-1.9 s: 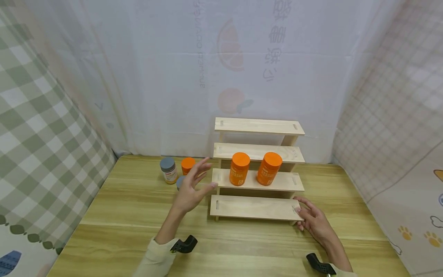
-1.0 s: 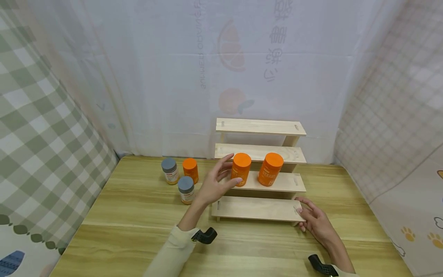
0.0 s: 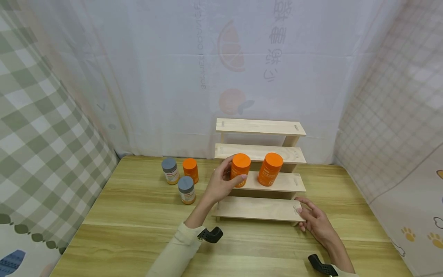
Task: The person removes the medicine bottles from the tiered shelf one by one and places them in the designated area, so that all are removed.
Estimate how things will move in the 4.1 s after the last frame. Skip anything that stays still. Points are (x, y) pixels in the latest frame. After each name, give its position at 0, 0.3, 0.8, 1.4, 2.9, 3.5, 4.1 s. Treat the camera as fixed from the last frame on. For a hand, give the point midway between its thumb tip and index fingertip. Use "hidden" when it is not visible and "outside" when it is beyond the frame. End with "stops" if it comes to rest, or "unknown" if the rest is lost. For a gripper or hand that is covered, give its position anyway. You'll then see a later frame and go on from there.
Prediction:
orange medicine bottle: (240, 170) (235, 172) (222, 173) (205, 172) (173, 173) (163, 175) (163, 185)
left hand: (247, 166) (242, 168) (229, 170) (212, 170) (177, 172) (166, 173) (167, 182)

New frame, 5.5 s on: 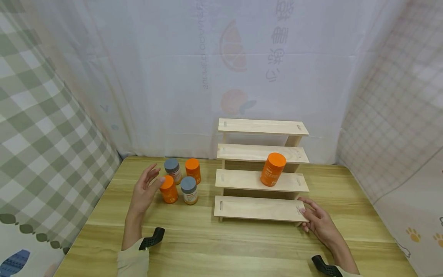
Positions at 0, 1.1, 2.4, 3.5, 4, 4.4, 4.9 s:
orange medicine bottle: (273, 169) (273, 169) (273, 169) (273, 169) (273, 170) (272, 172) (265, 174)
left hand: (163, 171) (190, 167) (242, 174) (273, 166) (283, 166) (281, 168) (274, 170)

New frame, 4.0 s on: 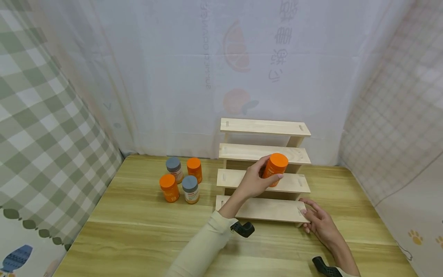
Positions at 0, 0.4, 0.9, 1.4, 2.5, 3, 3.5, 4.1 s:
orange medicine bottle: (275, 170) (274, 172) (266, 174) (253, 177) (225, 182) (216, 188) (206, 196) (196, 210)
left hand: (285, 166) (283, 168) (275, 170) (261, 174) (231, 178) (221, 185) (211, 194) (202, 207)

